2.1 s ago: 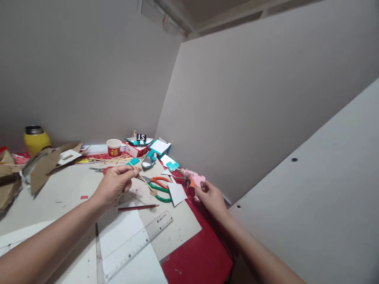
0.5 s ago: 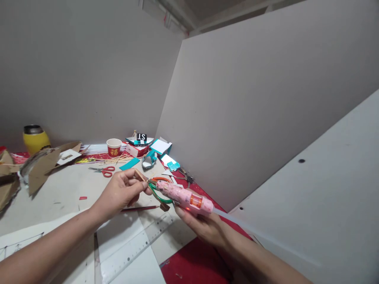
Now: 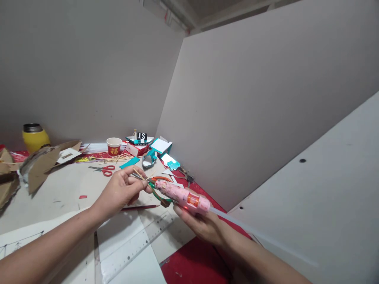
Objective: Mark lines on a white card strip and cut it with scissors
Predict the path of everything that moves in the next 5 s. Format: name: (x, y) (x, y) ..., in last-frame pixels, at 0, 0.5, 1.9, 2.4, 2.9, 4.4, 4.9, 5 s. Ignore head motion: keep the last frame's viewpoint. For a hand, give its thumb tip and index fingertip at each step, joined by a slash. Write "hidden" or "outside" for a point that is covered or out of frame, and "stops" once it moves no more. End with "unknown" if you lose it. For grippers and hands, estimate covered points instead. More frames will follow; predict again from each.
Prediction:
pink hot glue gun: (185, 196) hidden (200, 186) (195, 192) stops
left hand: (146, 183)/(143, 178) (147, 183)/(141, 180) (143, 177)/(137, 177) (143, 179)/(137, 179) (145, 188)/(144, 183) (154, 184)/(149, 171) (154, 186)/(150, 188) (155, 188)/(150, 187)

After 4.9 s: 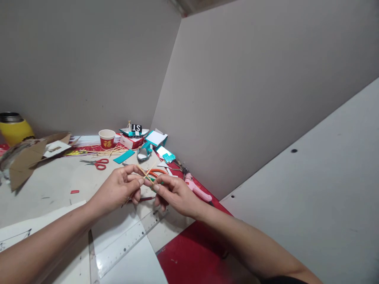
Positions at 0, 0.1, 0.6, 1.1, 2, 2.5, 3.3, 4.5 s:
left hand: (150, 179)/(145, 181) (150, 181)/(145, 180) (150, 181)/(145, 160) (148, 180)/(140, 155) (148, 188)/(143, 165) (146, 190)/(145, 171) (148, 180)/(141, 180) (147, 177)/(140, 182)
right hand: (151, 186)/(153, 193) (152, 186)/(154, 193) (150, 188)/(154, 196) (149, 187)/(150, 192) (149, 174)/(152, 180) (148, 171)/(152, 177) (145, 167)/(147, 178) (142, 186)/(139, 194)

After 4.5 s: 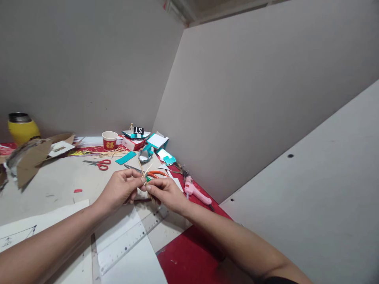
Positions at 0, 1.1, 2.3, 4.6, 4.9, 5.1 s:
crossed wooden sticks with cardboard paddle tips: (144, 177) (146, 182) (147, 146) (150, 147) stops
left hand: (149, 178)/(143, 182) (149, 184)/(144, 188) (133, 173)/(131, 168) unknown
right hand: (145, 186)/(142, 194) (144, 177)/(144, 177) (144, 137)/(144, 139) (148, 143)/(147, 142) (151, 143)/(150, 142) (155, 144)/(154, 143)

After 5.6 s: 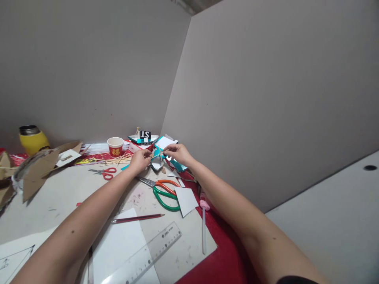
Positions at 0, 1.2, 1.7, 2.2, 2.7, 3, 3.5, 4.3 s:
left hand: (154, 157)/(152, 153) (156, 157)/(154, 153) (162, 150)/(161, 147) (161, 150)/(160, 147) unknown
right hand: (162, 151)/(162, 150) (170, 145)/(168, 144) (167, 145)/(165, 145) (185, 136)/(184, 134) (161, 160)/(160, 159) (160, 161)/(160, 159) (161, 159)/(161, 158) (172, 167)/(173, 165)

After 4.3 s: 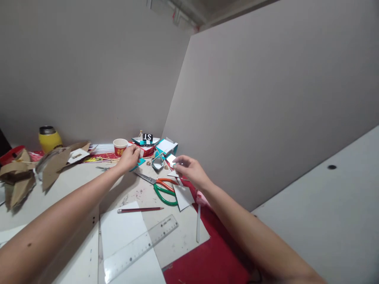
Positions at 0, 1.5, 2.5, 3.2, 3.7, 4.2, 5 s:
crossed wooden sticks with cardboard paddle tips: (159, 155) (146, 179) (153, 181) (151, 180) (150, 180) (150, 179) (143, 173)
left hand: (145, 151)/(143, 149) (141, 179)/(140, 179) (153, 179)/(154, 182) (156, 188)/(157, 186) (153, 184)/(154, 185) (154, 185)/(153, 185) (145, 168)/(146, 171)
right hand: (172, 166)/(173, 164) (149, 183)/(158, 187) (152, 183)/(159, 189) (155, 185)/(156, 194) (154, 185)/(156, 191) (155, 186)/(156, 193) (152, 183)/(150, 185)

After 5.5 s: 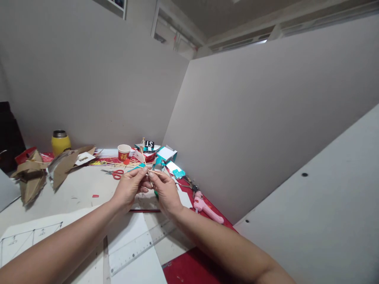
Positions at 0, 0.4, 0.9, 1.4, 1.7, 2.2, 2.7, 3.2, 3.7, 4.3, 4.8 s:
crossed wooden sticks with cardboard paddle tips: (147, 171) (148, 172) (147, 172) (148, 169) (155, 164) (153, 187) (151, 179) (151, 177) stops
left hand: (151, 168)/(151, 173) (152, 168)/(152, 174) (152, 168)/(151, 173) (151, 171)/(152, 173) (156, 176)/(153, 187) (156, 192)/(155, 192) (155, 185)/(153, 191) (156, 182)/(152, 189) (154, 183)/(154, 189) (156, 179)/(154, 184) (156, 181)/(156, 183)
right hand: (149, 173)/(146, 173) (150, 172)/(147, 173) (149, 172)/(149, 176) (150, 170)/(150, 175) (158, 165)/(159, 168) (156, 188)/(158, 189) (157, 172)/(156, 176) (154, 174)/(157, 178) (149, 178)/(152, 175) (153, 177)/(153, 176) (152, 184)/(158, 177)

